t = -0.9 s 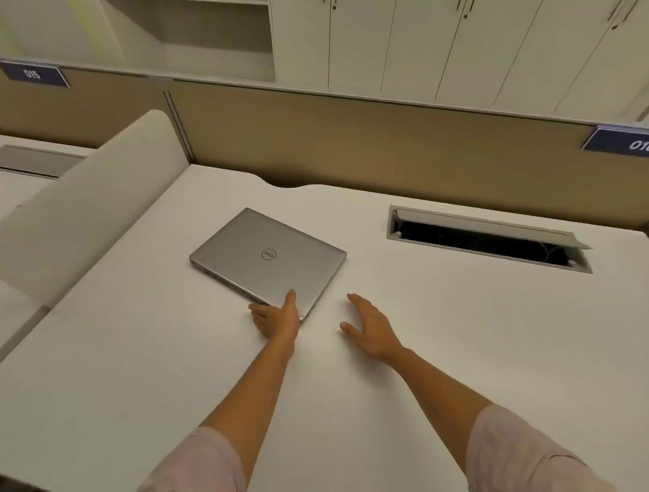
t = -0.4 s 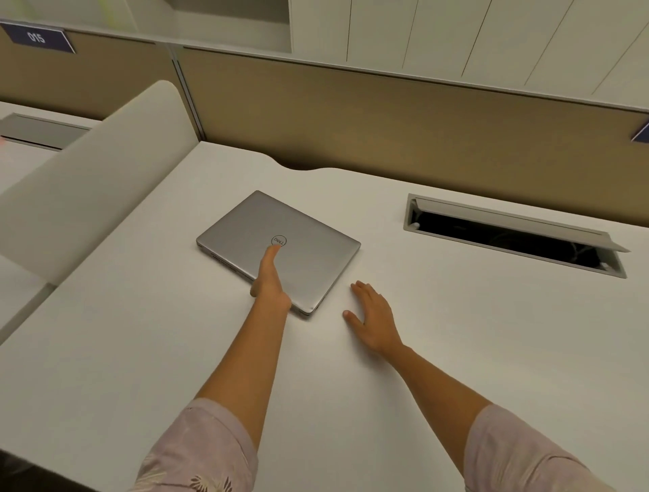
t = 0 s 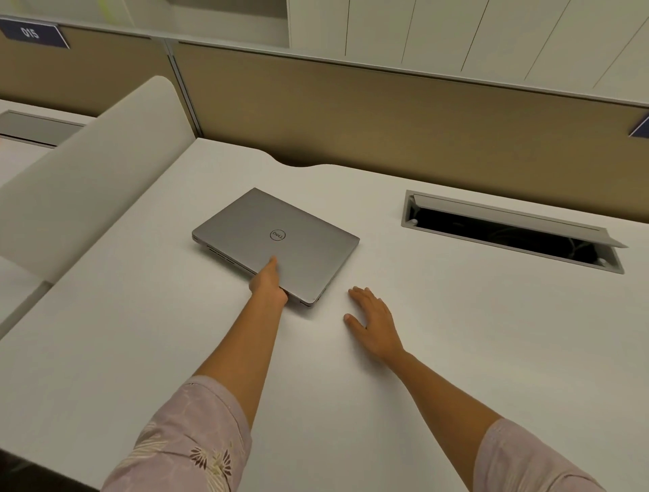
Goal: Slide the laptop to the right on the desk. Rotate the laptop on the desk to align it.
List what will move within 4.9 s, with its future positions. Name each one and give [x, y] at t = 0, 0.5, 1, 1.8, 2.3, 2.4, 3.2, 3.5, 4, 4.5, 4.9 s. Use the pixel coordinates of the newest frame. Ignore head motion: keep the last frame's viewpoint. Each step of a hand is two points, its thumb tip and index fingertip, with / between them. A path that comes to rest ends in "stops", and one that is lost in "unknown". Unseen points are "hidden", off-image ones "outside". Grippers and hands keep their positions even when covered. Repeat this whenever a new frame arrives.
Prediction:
silver Dell laptop: [278, 235] [280, 243] [295, 275] [384, 327] [402, 345] [400, 347] [394, 346] [395, 345] [393, 343] [393, 344] [402, 347]
left hand: [283, 254]/[277, 263] [276, 271]/[272, 278] [277, 308]/[276, 305] [358, 361]/[354, 356] [369, 374]/[350, 394] [369, 376]/[346, 398] [354, 361]/[325, 373] [364, 372]/[356, 337] [361, 365]/[313, 327] [387, 467]/[353, 355] [370, 458]/[366, 356]
right hand: [348, 314]/[351, 290] [368, 297]/[371, 283] [374, 277]/[365, 285] [457, 358]/[448, 358] [471, 385]/[468, 391] [467, 387]/[467, 403] [458, 386]/[468, 408] [448, 346]/[450, 336] [399, 290]/[413, 265] [390, 291]/[406, 259] [406, 296]/[426, 270]

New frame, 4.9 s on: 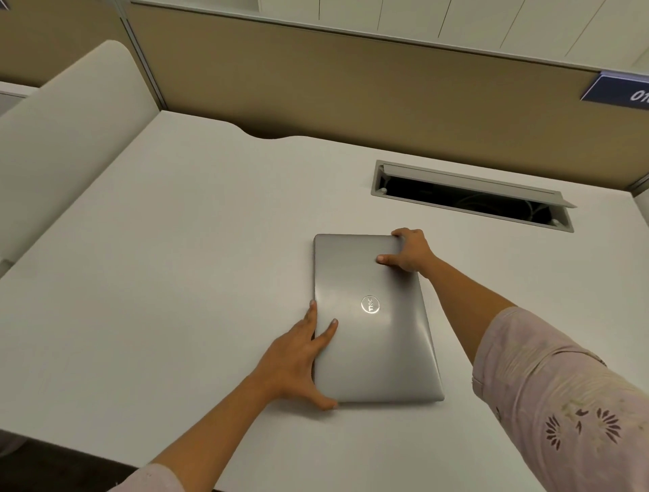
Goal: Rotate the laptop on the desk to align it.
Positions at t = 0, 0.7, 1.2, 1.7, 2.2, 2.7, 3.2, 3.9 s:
silver Dell laptop: [370, 305] [397, 309] [397, 310] [389, 302] [391, 290] stops
left hand: [339, 403]/[336, 314] [317, 352]/[317, 291] [376, 328]/[349, 336] [351, 289]/[333, 308] [355, 242]/[314, 256] [358, 237]/[308, 244] [353, 267]/[319, 242] [354, 332]/[355, 295]
right hand: [375, 259]/[395, 236] [435, 282]/[470, 279] [437, 285]/[463, 275] [436, 288]/[462, 282] [444, 307]/[474, 316] [436, 312]/[468, 328] [436, 318]/[468, 302] [408, 339]/[414, 310]

